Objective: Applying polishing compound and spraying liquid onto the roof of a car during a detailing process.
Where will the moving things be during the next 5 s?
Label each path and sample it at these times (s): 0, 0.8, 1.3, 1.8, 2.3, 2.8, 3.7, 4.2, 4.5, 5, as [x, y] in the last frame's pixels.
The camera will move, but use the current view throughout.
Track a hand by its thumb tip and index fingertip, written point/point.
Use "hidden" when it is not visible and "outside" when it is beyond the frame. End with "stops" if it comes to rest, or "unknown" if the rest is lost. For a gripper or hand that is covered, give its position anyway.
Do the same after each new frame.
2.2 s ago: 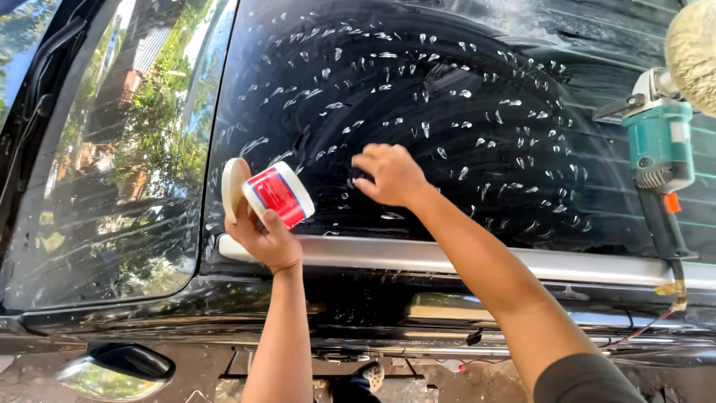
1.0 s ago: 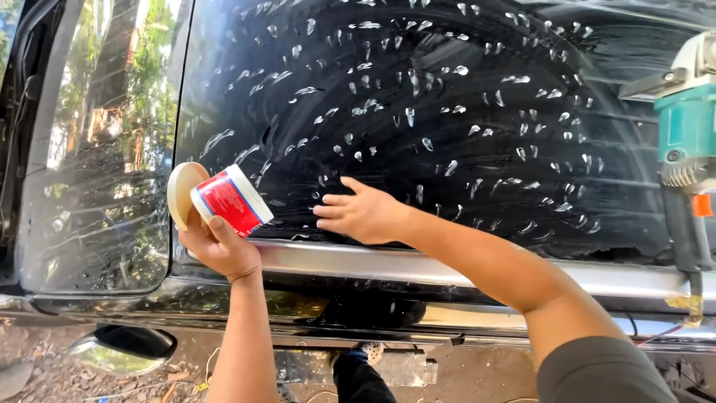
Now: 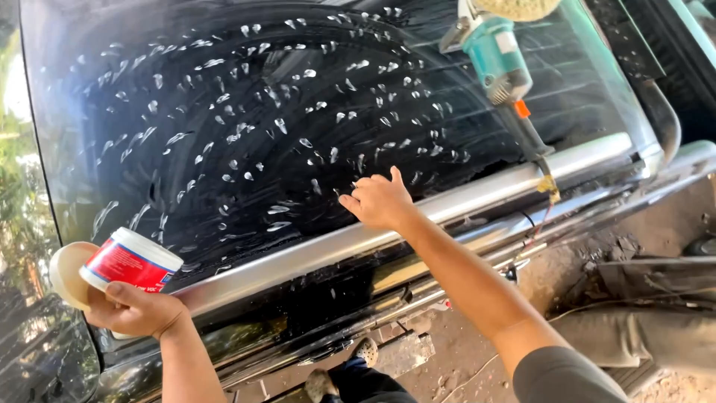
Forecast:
white compound tub with red label: [131, 264] [359, 362] [386, 375] [365, 252] [387, 177] [350, 181] [392, 127] [405, 71] [420, 68] [413, 74]
round white tub lid: [76, 275] [333, 316] [366, 324] [337, 222] [357, 159] [317, 161] [368, 98] [382, 54] [397, 47] [391, 53]
left hand: [112, 291]/[102, 269] [327, 383]/[332, 327] [357, 394]/[358, 336] [339, 274]/[329, 225] [394, 191]/[352, 151] [349, 198]/[310, 171] [375, 139]/[361, 122] [382, 84]/[378, 70] [393, 82]/[393, 62] [385, 89]/[387, 71]
right hand: [346, 202]/[360, 202] outside/[345, 374] outside/[367, 377] [449, 349]/[460, 297] [463, 150]/[463, 136] [410, 139]/[429, 122] [480, 151]/[492, 134] [482, 161]/[498, 143] [545, 86]/[556, 76] outside

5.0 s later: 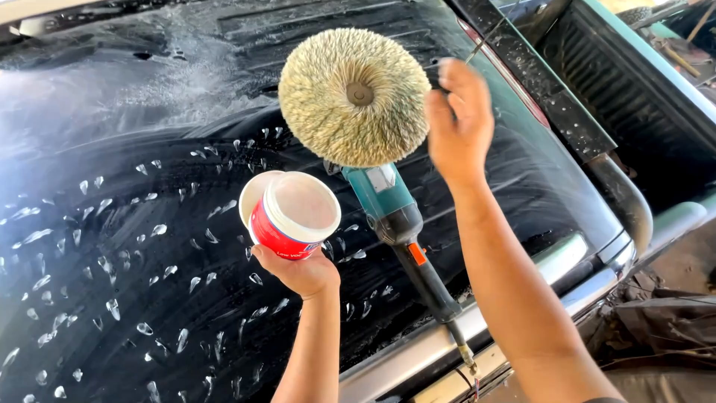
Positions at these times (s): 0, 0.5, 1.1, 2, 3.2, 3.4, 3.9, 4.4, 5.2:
white compound tub with red label: [294, 216] [292, 215] [277, 222] [253, 231] [393, 284] [386, 303] [383, 304] [364, 284] [279, 231]
round white tub lid: [261, 199] [258, 194] [237, 198] [213, 206] [413, 234] [426, 253] [418, 249] [384, 225] [249, 203]
teal electric polisher with wool pad: [378, 188] [373, 191] [423, 169] [477, 174] [454, 185] stops
left hand: [251, 253]/[266, 214] [249, 248]/[261, 209] [241, 260]/[247, 214] [209, 271]/[227, 226] [327, 251]/[368, 245] [329, 262]/[360, 267] [315, 270]/[345, 270] [299, 261]/[345, 251] [236, 240]/[258, 231]
right hand: [431, 98]/[450, 67] [420, 120]/[412, 106] [424, 100]/[420, 90] [459, 115]/[462, 104] [368, 161]/[364, 157] [291, 152]/[295, 133] [282, 160]/[287, 144] [303, 181]/[307, 158] [299, 296]/[272, 256]

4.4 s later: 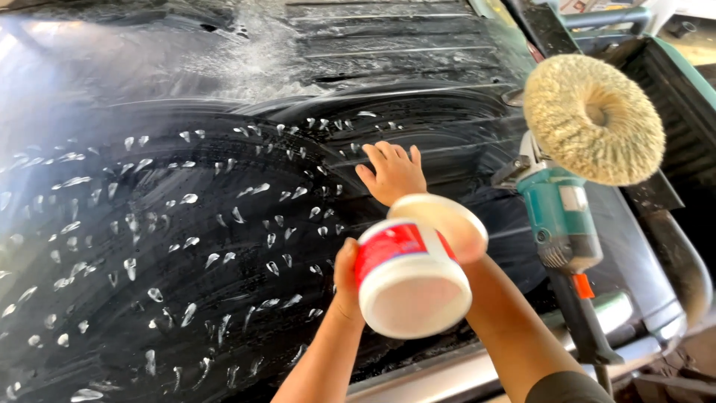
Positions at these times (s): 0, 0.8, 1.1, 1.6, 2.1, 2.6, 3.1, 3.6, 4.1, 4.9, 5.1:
white compound tub with red label: [409, 279] [344, 209] [335, 207] [263, 196] [266, 202] [264, 201] [265, 199] [273, 198] [285, 201] [342, 238] [350, 241]
round white tub lid: [441, 226] [322, 176] [308, 175] [242, 163] [235, 170] [235, 171] [236, 168] [244, 167] [257, 172] [341, 190] [349, 195]
left hand: [351, 243]/[395, 244] [305, 208]/[322, 204] [298, 208]/[313, 203] [195, 210]/[233, 178] [207, 223]/[243, 195] [203, 219]/[238, 191] [203, 217]/[237, 188] [211, 214]/[242, 184] [223, 217]/[253, 186] [291, 216]/[315, 212] [308, 221]/[334, 210]
right hand: [360, 169]/[367, 147] [356, 274]/[338, 230] [358, 278]/[334, 239] [368, 192]/[376, 170] [314, 220]/[309, 198] [393, 194]/[379, 178] [400, 194]/[392, 175] [372, 215]/[381, 201] [377, 289]/[391, 260] [351, 301]/[348, 240] [343, 306]/[341, 266]

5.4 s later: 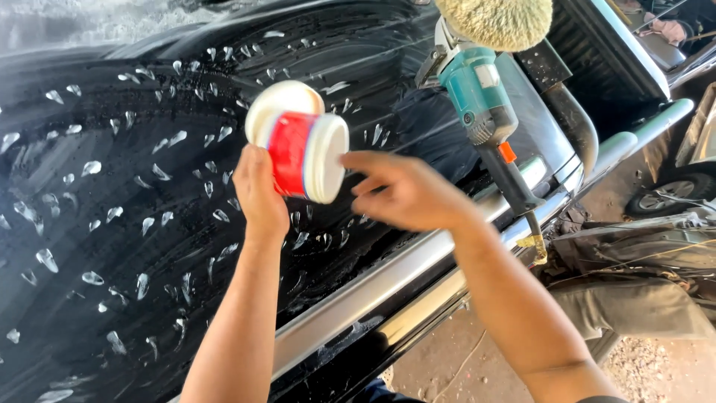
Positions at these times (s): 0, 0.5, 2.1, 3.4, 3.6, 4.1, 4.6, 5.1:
white compound tub with red label: [304, 156] [270, 136] [347, 169] [340, 117] [125, 285] outside outside outside
round white tub lid: [282, 110] [242, 96] [373, 114] [282, 96] [28, 297] outside outside outside
left hand: [262, 150]/[282, 148] [212, 142]/[241, 126] [278, 143]/[294, 142] [311, 115]/[296, 104] [49, 330]/[26, 302] outside outside outside
right hand: [357, 206]/[343, 158] [341, 255]/[362, 252] [239, 238]/[212, 207] [345, 196]/[349, 140] [358, 184]/[358, 153] [121, 333]/[117, 300] outside outside

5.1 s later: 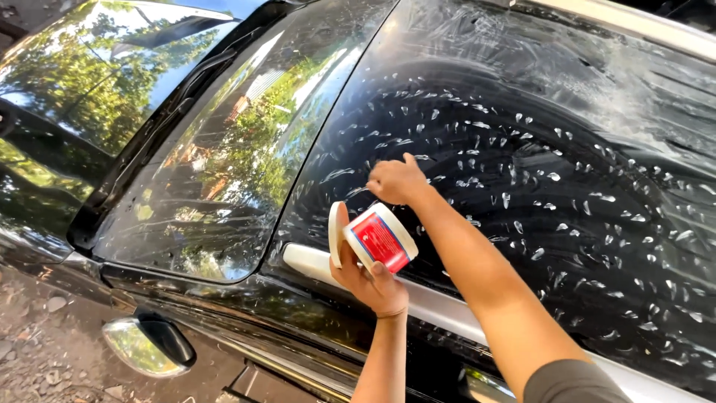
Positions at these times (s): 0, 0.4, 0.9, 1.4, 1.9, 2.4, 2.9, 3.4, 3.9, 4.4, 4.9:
white compound tub with red label: [380, 240] [379, 242] outside outside outside outside outside outside hidden hidden hidden
round white tub lid: [338, 234] [340, 244] outside outside outside outside outside outside hidden hidden hidden
left hand: [376, 263]/[340, 212] [376, 264]/[344, 216] outside/[513, 401] outside outside outside [696, 402]/outside outside [648, 382]/[685, 361] unknown
right hand: [372, 185]/[373, 170] [466, 232]/[470, 232] outside outside outside outside outside outside outside outside outside

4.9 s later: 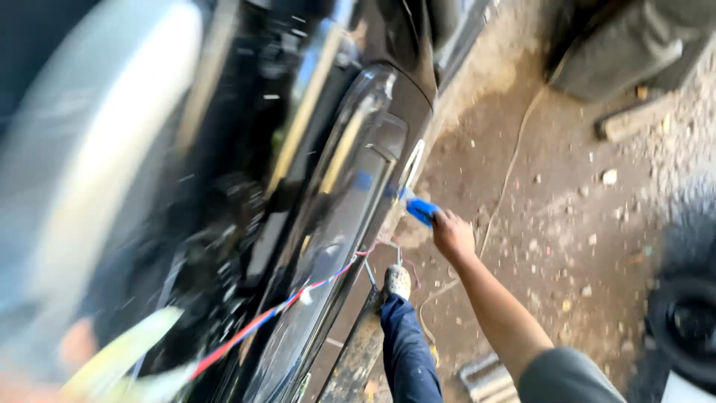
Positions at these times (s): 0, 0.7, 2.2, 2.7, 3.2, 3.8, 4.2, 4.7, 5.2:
blue spray bottle with black trigger: [423, 212] [307, 333] outside outside outside outside outside outside [39, 321]
right hand: [432, 220]/[436, 217] [306, 321]/[299, 298] outside outside outside outside outside outside outside

